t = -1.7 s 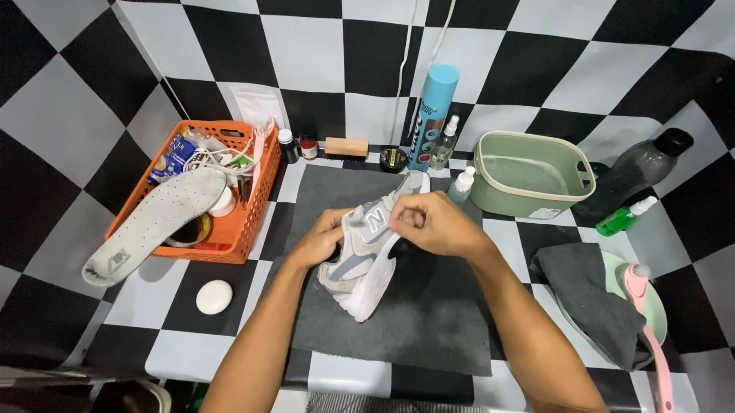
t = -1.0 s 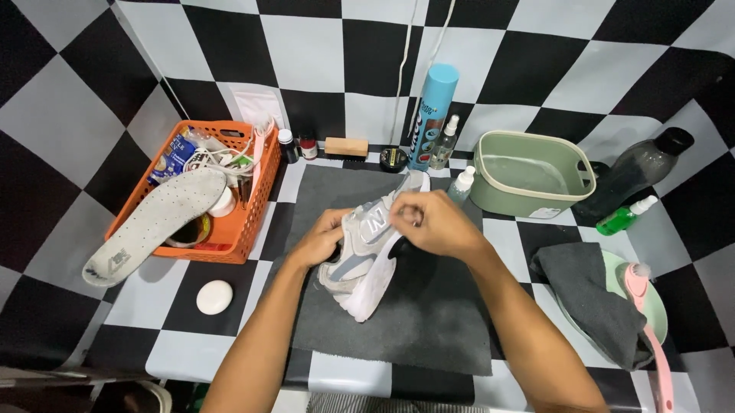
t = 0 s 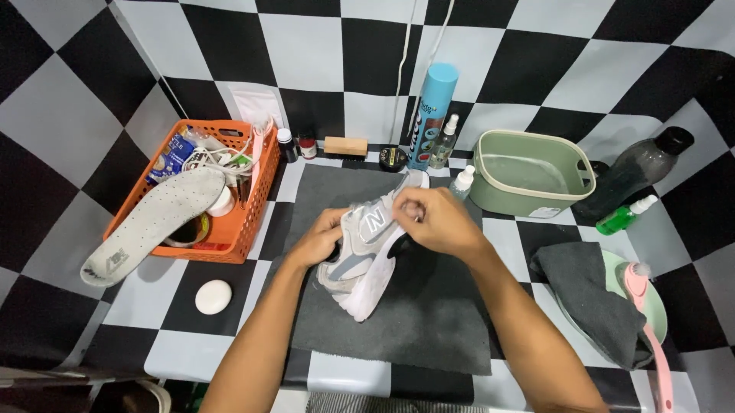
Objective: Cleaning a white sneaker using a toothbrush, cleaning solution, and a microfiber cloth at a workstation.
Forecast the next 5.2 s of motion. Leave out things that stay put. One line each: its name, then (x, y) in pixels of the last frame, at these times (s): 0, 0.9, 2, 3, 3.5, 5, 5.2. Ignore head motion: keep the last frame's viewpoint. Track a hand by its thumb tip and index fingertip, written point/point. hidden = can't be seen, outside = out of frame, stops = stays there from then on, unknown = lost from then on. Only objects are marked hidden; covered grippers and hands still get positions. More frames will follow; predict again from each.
clear toothbrush: (390, 208) (388, 210) (388, 206) (385, 229) (386, 229) (391, 209) (386, 232)
right hand: (399, 218)/(395, 217) (395, 221)/(392, 218) (399, 214)/(388, 215) (390, 237)/(390, 238) (391, 238)/(390, 234) (396, 221)/(392, 221) (393, 241)/(391, 241)

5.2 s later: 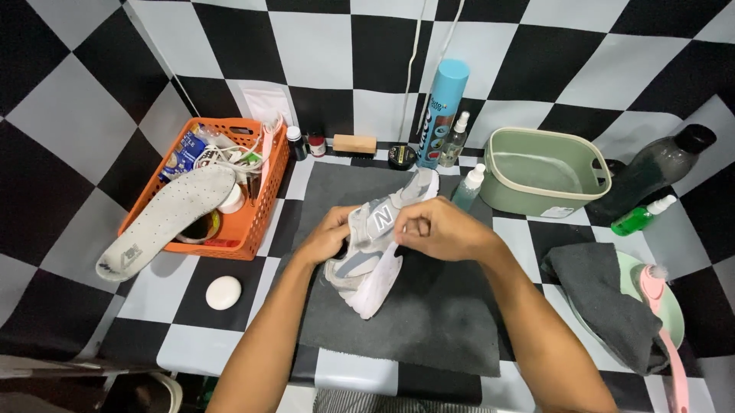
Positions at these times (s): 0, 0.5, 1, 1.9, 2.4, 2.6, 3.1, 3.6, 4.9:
clear toothbrush: (394, 231) (394, 224) (395, 214) (394, 223) (394, 217) (398, 205) (397, 212) (391, 228) (397, 209)
right hand: (401, 240)/(398, 240) (401, 237)/(399, 234) (403, 227)/(399, 223) (398, 234)/(398, 233) (399, 226)/(397, 226) (408, 215)/(404, 213) (404, 222)/(401, 222) (399, 236)/(398, 235) (404, 216)/(400, 220)

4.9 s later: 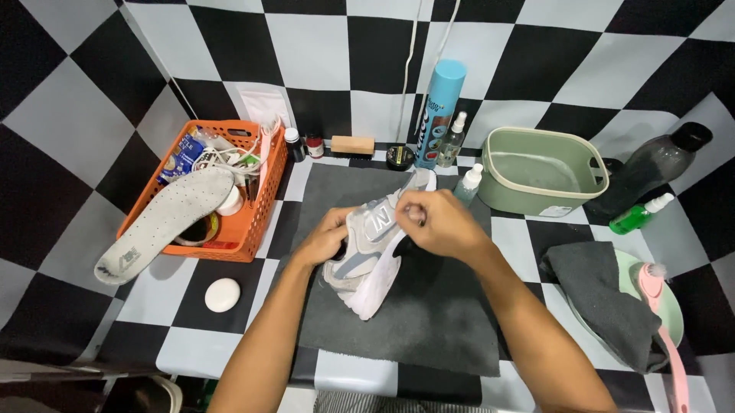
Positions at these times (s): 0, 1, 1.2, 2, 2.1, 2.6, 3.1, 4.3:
clear toothbrush: (395, 210) (559, 166) (544, 173) (552, 153) (552, 139) (411, 196) (397, 217) (400, 219)
right hand: (402, 217)/(399, 221) (573, 171)/(566, 177) (557, 173)/(550, 172) (556, 157)/(557, 159) (562, 151)/(556, 152) (431, 206)/(419, 198) (406, 222)/(402, 225) (407, 228)/(403, 230)

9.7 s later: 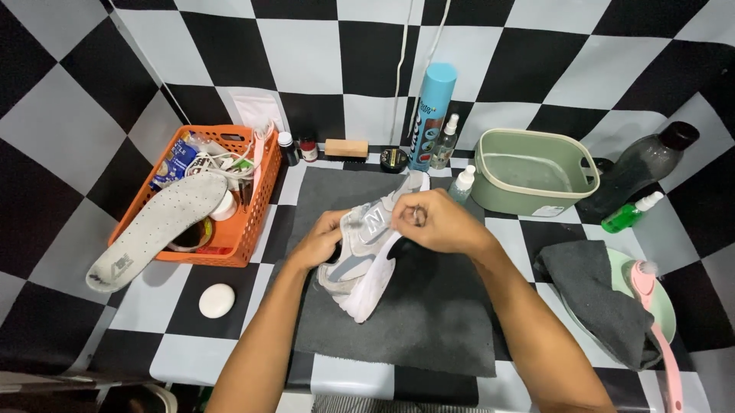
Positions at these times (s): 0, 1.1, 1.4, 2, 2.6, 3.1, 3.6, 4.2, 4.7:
right hand: (397, 228)/(396, 228) (396, 234)/(395, 231) (396, 231)/(395, 231) (394, 233)/(394, 234) (393, 229)/(393, 230) (392, 228)/(392, 227) (394, 224)/(393, 222) (391, 228)/(392, 229) (404, 214)/(402, 209)

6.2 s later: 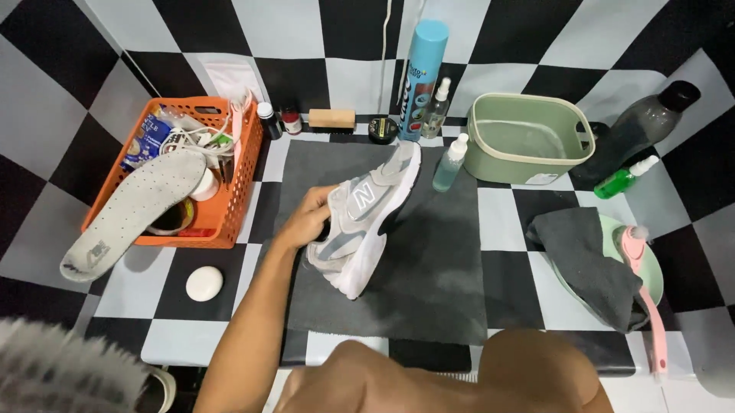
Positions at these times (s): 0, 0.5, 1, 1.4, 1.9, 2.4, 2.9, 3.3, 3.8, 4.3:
clear toothbrush: hidden hidden outside (346, 225) (521, 178) (521, 171) (512, 178) stops
dark grey microfiber cloth: (588, 263) (588, 263) (588, 263) (588, 263) (588, 263) (588, 263) (591, 260) (593, 241) (533, 204) (351, 194)
left hand: (347, 200)/(360, 201) (346, 199)/(358, 200) (349, 197)/(361, 196) (339, 201)/(350, 184) (354, 197)/(366, 196) (354, 195)/(366, 198) (353, 196)/(366, 195) (352, 196)/(362, 206) (351, 195)/(366, 198) (342, 199)/(362, 197)

